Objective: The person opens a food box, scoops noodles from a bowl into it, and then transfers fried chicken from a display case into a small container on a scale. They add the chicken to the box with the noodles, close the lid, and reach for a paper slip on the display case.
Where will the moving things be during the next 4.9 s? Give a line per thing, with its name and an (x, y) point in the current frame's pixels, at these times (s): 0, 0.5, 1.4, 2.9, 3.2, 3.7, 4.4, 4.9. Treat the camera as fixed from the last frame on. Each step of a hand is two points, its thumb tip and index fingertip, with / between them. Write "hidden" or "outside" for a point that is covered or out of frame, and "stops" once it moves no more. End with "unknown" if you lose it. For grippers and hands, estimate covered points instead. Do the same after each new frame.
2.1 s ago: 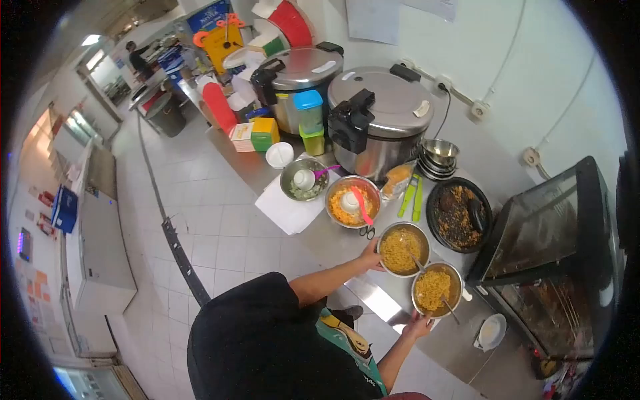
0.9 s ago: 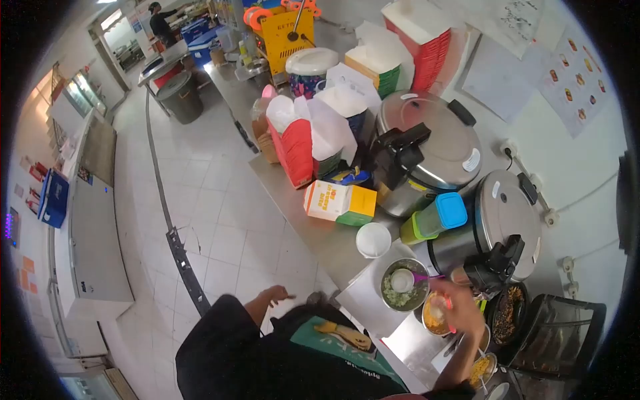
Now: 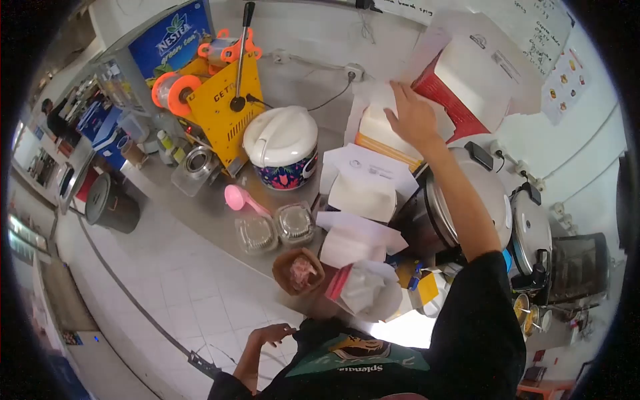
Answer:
orange and white paper food box: (390, 128) (392, 133) (394, 87) (503, 388) (524, 366) (535, 351) (533, 349) (543, 342)
orange and white paper food box: hidden hidden hidden (516, 394) (537, 369) (547, 351) (546, 349) (523, 353)
left hand: (295, 328)/(291, 329) (334, 81)/(333, 65) (347, 37)/(343, 21) (524, 370)/(515, 379) (537, 362)/(537, 355) (541, 344)/(536, 343) (540, 341)/(535, 338) (523, 356)/(520, 353)
right hand: (389, 108)/(394, 82) (364, 101)/(369, 96) (552, 111)/(547, 108) (529, 397)/(529, 396) (544, 371)/(544, 370) (559, 342)/(560, 341) (558, 340)/(558, 339) (566, 326)/(565, 326)

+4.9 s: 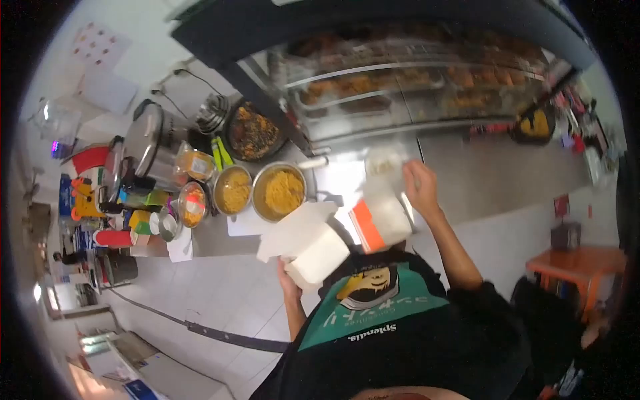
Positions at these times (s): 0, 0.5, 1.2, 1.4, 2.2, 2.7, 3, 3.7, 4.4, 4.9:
orange and white paper food box: (380, 218) (387, 186) (460, 259) (461, 276) (434, 191) (402, 152) stops
orange and white paper food box: (312, 250) (313, 259) (394, 188) (416, 187) (363, 235) (347, 242) (354, 242) (375, 237) (424, 231) (417, 231)
left hand: (281, 259)/(292, 252) (280, 267)/(288, 256) (368, 183)/(378, 182) (391, 179)/(398, 174) (328, 219)/(330, 218) (307, 242)/(312, 240) (318, 242)/(320, 240) (334, 244)/(336, 245) (377, 234)/(375, 231) (371, 230)/(370, 224)
right hand: (406, 167)/(404, 168) (390, 148)/(385, 142) (513, 223)/(507, 222) (515, 251)/(510, 250) (463, 154)/(462, 154) (391, 209)/(386, 207) (386, 216)/(385, 219) (403, 215)/(403, 214) (441, 211)/(440, 204) (437, 210)/(434, 203)

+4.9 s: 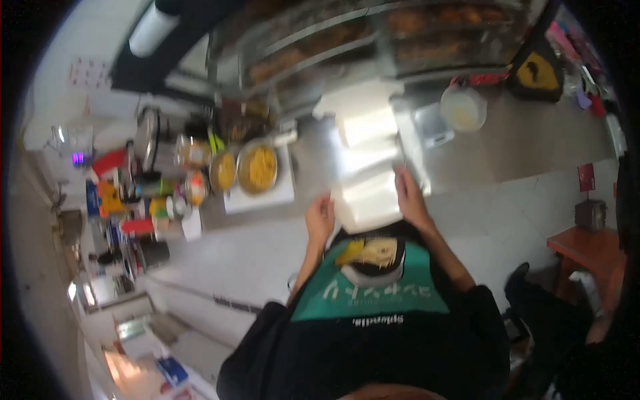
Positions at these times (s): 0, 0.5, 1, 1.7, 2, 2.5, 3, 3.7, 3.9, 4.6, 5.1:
orange and white paper food box: (367, 200) (351, 201) (351, 205) (355, 208) (364, 210) (364, 209) (357, 207) (328, 166) stops
metal fork: (290, 166) (290, 166) (290, 166) (290, 166) (290, 166) (290, 166) (290, 166) (290, 166) (290, 166) (273, 151) (255, 169)
left hand: (330, 200)/(329, 193) (302, 188)/(306, 187) (307, 211)/(310, 209) (318, 193)/(316, 185) (323, 196)/(326, 196) (322, 206)/(327, 203) (320, 209)/(325, 210) (301, 187)/(299, 182) (259, 202)/(261, 204) (251, 189)/(249, 187) (249, 189)/(248, 186)
right hand: (398, 177)/(397, 169) (385, 179)/(384, 173) (376, 187)/(373, 177) (393, 200)/(392, 191) (398, 196)/(396, 186) (400, 189)/(399, 180) (386, 180)/(381, 171) (356, 152)/(363, 146) (293, 161)/(301, 157) (265, 152)/(269, 150) (256, 169)/(251, 163)

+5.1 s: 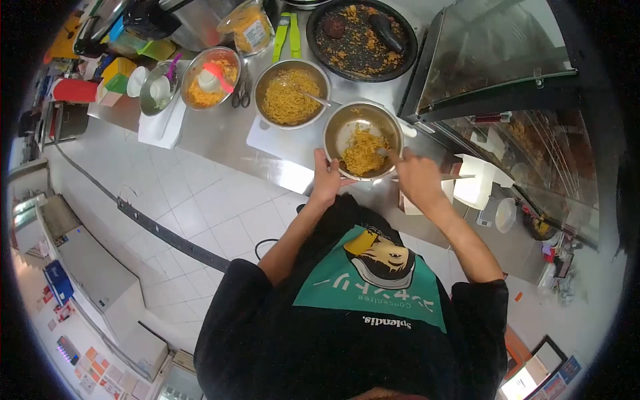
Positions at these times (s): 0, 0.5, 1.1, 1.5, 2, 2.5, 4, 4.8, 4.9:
steel mixing bowl: (363, 141) (362, 143) (361, 148) (364, 176) (412, 228) (416, 216) (423, 234) (429, 235) (423, 238)
metal fork: (383, 152) (395, 151) (388, 144) (373, 202) (406, 240) (413, 223) (384, 199) (386, 216) (390, 215)
left hand: (338, 158)/(334, 149) (338, 159)/(332, 153) (338, 164)/(333, 151) (344, 206)/(337, 186) (404, 255)/(394, 248) (411, 235)/(406, 241) (413, 251)/(411, 251) (414, 254)/(412, 257) (409, 255)/(406, 257)
right hand: (403, 167)/(393, 149) (469, 169)/(451, 147) (396, 147)/(391, 143) (400, 217)/(389, 203) (434, 253)/(429, 249) (443, 232)/(440, 226) (423, 224)/(416, 219) (424, 233)/(413, 227) (434, 226)/(423, 219)

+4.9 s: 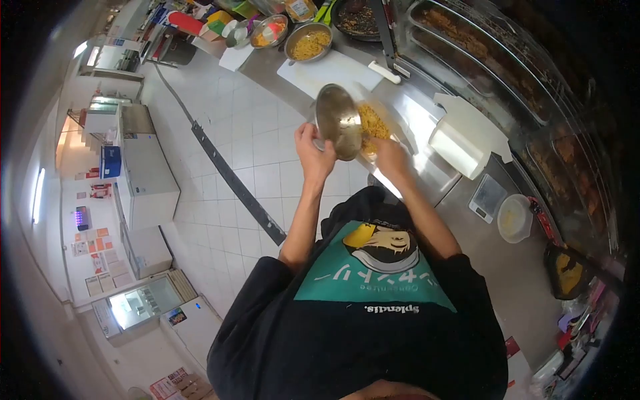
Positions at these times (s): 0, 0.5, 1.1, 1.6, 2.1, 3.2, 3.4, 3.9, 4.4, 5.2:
steel mixing bowl: (338, 122) (326, 110) (299, 97) (320, 79) stops
steel mixing bowl: (308, 42) (308, 42) (308, 42) (308, 42) (308, 41) (438, 168) (450, 178) (451, 137) (457, 135) (456, 133)
metal fork: (354, 140) (380, 153) (377, 129) (344, 80) (331, 81) stops
metal fork: (319, 42) (319, 42) (319, 42) (319, 42) (319, 42) (460, 184) (471, 179) (459, 167) (445, 147) hidden
left hand: (326, 141)/(318, 136) (313, 127)/(304, 125) (282, 119)/(275, 115) (294, 85)/(294, 86) (294, 47)/(294, 42) (405, 155)/(409, 146) (425, 179)/(426, 168) (431, 141)/(426, 138) (438, 132)/(431, 120) (434, 129)/(433, 116)
right hand: (382, 147)/(371, 136) (395, 165)/(388, 157) (381, 135)/(381, 132) (327, 68)/(330, 72) (317, 47)/(321, 40) (473, 195)/(478, 196) (487, 185)/(487, 187) (475, 172)/(475, 176) (460, 153)/(464, 163) (446, 154)/(444, 159)

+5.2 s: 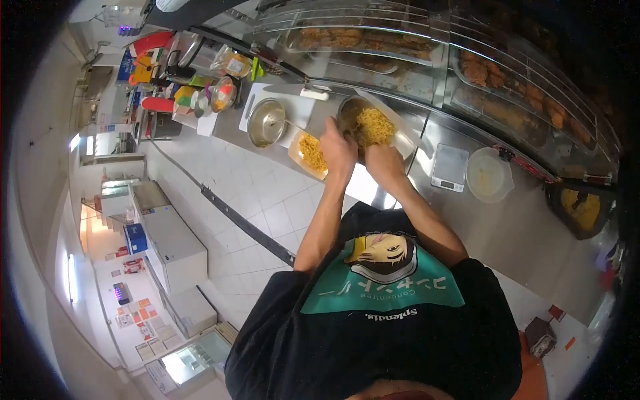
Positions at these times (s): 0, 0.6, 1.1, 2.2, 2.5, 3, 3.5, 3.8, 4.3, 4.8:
orange and white paper food box: (390, 130) (390, 130) (390, 130) (390, 130) (390, 130) (390, 130) (390, 130) (390, 130) (369, 123) (386, 122)
steel mixing bowl: (360, 125) (341, 120) (337, 126) (333, 117) (333, 122) (315, 115) (288, 102) (290, 102) (293, 103) (309, 108)
metal fork: hidden hidden (344, 121) (350, 138) (352, 142) (372, 133) (354, 151) (356, 136) (386, 124) (406, 134)
left hand: (344, 131)/(336, 121) (329, 120)/(326, 107) (320, 123)/(315, 111) (315, 123)/(314, 107) (319, 126)/(317, 110) (305, 121)/(303, 105) (282, 108)/(281, 96) (283, 108)/(283, 96) (287, 105)/(286, 95) (301, 111)/(299, 99)
right hand: (369, 147)/(373, 152) (369, 149)/(369, 152) (357, 135)/(356, 134) (354, 153)/(357, 154) (353, 151)/(355, 152) (379, 146)/(381, 150) (370, 152)/(374, 160) (352, 141)/(358, 148) (386, 129)/(395, 137) (410, 144)/(416, 148)

